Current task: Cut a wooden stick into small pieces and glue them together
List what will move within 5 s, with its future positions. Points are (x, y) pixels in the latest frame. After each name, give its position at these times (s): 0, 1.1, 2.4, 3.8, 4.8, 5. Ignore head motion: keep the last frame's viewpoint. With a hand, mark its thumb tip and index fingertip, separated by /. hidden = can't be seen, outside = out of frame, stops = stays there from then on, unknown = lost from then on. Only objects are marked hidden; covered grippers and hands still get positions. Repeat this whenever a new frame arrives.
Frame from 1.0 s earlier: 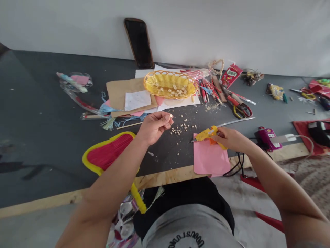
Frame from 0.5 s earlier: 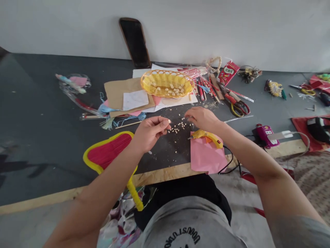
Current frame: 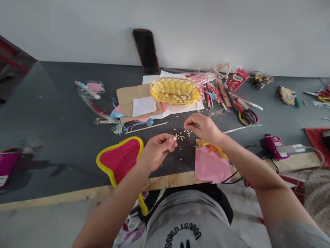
cluster of glued wooden pieces: (175, 138) (185, 149) (186, 154) (187, 153) (173, 145) (174, 146)
small wooden piece: (185, 128) (187, 147) hidden hidden hidden hidden
left hand: (176, 140)/(175, 141) (187, 150)/(185, 151) (187, 151)/(184, 157) (188, 153)/(185, 157) (175, 147)/(173, 149) (175, 148)/(173, 150)
right hand: (186, 126)/(186, 129) (187, 154)/(186, 149) (188, 156)/(182, 153) (186, 157)/(185, 153) (218, 148)/(218, 145) (216, 147)/(218, 147)

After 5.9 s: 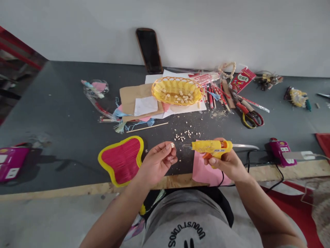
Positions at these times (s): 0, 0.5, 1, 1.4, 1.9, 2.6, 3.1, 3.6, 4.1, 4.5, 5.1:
yellow hot glue gun: (213, 147) (206, 152) (207, 153) (208, 153) (209, 154) (209, 153) (209, 153) (217, 143) stops
cluster of glued wooden pieces: (172, 145) (172, 147) (175, 148) (175, 149) (176, 149) (176, 148) (176, 148) (172, 144) (170, 146) (169, 149) (166, 151)
left hand: (174, 146)/(171, 150) (174, 149)/(171, 153) (175, 149)/(171, 155) (176, 151)/(171, 156) (177, 152)/(172, 156) (177, 151)/(173, 154) (178, 150)/(173, 153) (173, 147)/(170, 151) (172, 148)/(168, 152) (170, 151)/(166, 156) (166, 152)/(164, 158)
right hand: (210, 160)/(211, 149) (204, 163)/(206, 152) (205, 163)/(207, 154) (205, 163)/(209, 155) (206, 163)/(208, 156) (206, 161)/(209, 152) (205, 161)/(209, 151) (218, 148)/(217, 152) (223, 141)/(227, 144) (187, 136)/(186, 137) (185, 133)/(184, 135)

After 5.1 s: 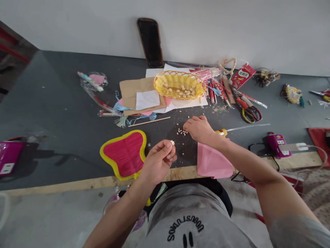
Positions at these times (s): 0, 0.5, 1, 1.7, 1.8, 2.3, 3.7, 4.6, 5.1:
cluster of glued wooden pieces: (172, 143) (172, 143) (176, 144) (189, 146) (190, 146) (192, 148) (194, 154) (195, 154) (201, 154)
small wooden piece: hidden hidden (184, 133) (190, 146) (191, 146) hidden hidden hidden hidden
left hand: (173, 144)/(169, 150) (172, 144)/(170, 149) (177, 144)/(174, 149) (190, 146)/(186, 153) (190, 146)/(186, 152) (193, 148)/(187, 155) (196, 154)/(191, 158) (196, 154)/(194, 155) (204, 153)/(197, 154)
right hand: (188, 128)/(186, 130) (187, 131)/(186, 133) (187, 132)/(186, 136) (192, 147)/(192, 149) (193, 148)/(193, 149) (197, 147)/(195, 152) (193, 156)/(191, 154) (196, 157)/(194, 152) (201, 156)/(198, 150)

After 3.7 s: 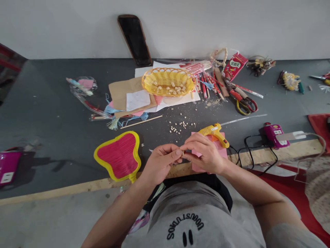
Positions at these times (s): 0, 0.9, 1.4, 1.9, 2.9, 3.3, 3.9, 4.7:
yellow hot glue gun: (213, 131) (213, 131) (213, 131) (213, 129) (216, 130) (211, 137) (211, 140) (209, 141)
cluster of glued wooden pieces: (183, 152) (184, 152) (191, 151) (187, 134) (177, 136) (177, 139) (179, 141) (178, 142)
left hand: (184, 151)/(181, 156) (184, 151)/(183, 153) (192, 149)/(187, 152) (189, 134)/(185, 139) (177, 137)/(176, 141) (177, 138)/(176, 144) (180, 140)/(178, 146) (177, 142)/(177, 148)
right hand: (182, 154)/(180, 152) (184, 154)/(182, 150) (190, 153)/(187, 147) (218, 139)/(219, 135) (212, 145)/(208, 126) (215, 149)/(204, 139) (215, 153)/(204, 145) (212, 154)/(206, 152)

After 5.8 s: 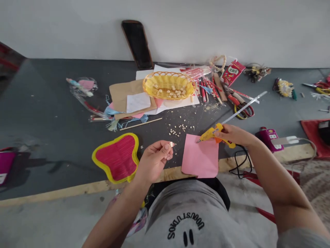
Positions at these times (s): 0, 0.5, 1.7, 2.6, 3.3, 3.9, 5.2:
cluster of glued wooden pieces: (172, 144) (176, 146) (184, 151) (187, 157) stops
left hand: (173, 146)/(172, 148) (176, 147)/(173, 152) (185, 152)/(182, 157) (187, 156)/(183, 161) (189, 159)/(185, 162) (189, 161)/(185, 162) (189, 158)/(186, 162)
right hand: (213, 134)/(215, 136) (196, 126)/(196, 127) (186, 151)/(185, 154) (187, 161)/(184, 156) (189, 163)/(187, 157) (189, 163)/(187, 158) (188, 166)/(188, 155)

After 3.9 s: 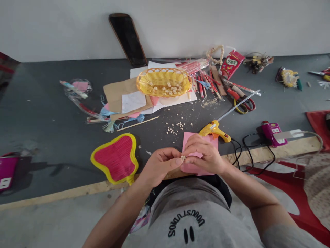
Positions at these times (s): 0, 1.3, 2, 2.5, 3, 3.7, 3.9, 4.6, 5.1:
cluster of glued wooden pieces: (183, 158) (184, 157) (182, 156) (182, 156) (182, 157) (180, 155) (180, 155) (178, 155) (172, 149)
left hand: (184, 161)/(181, 162) (185, 157)/(182, 161) (184, 156)/(182, 159) (183, 157)/(181, 159) (182, 157)/(180, 159) (180, 156)/(180, 158) (180, 156)/(180, 158) (180, 155)/(177, 158) (172, 149)/(171, 153)
right hand: (184, 163)/(182, 158) (183, 166)/(183, 155) (188, 157)/(183, 159) (186, 158)/(184, 159) (185, 160)/(186, 157) (196, 152)/(205, 156) (190, 156)/(192, 154) (186, 157)/(184, 151) (221, 136)/(217, 130)

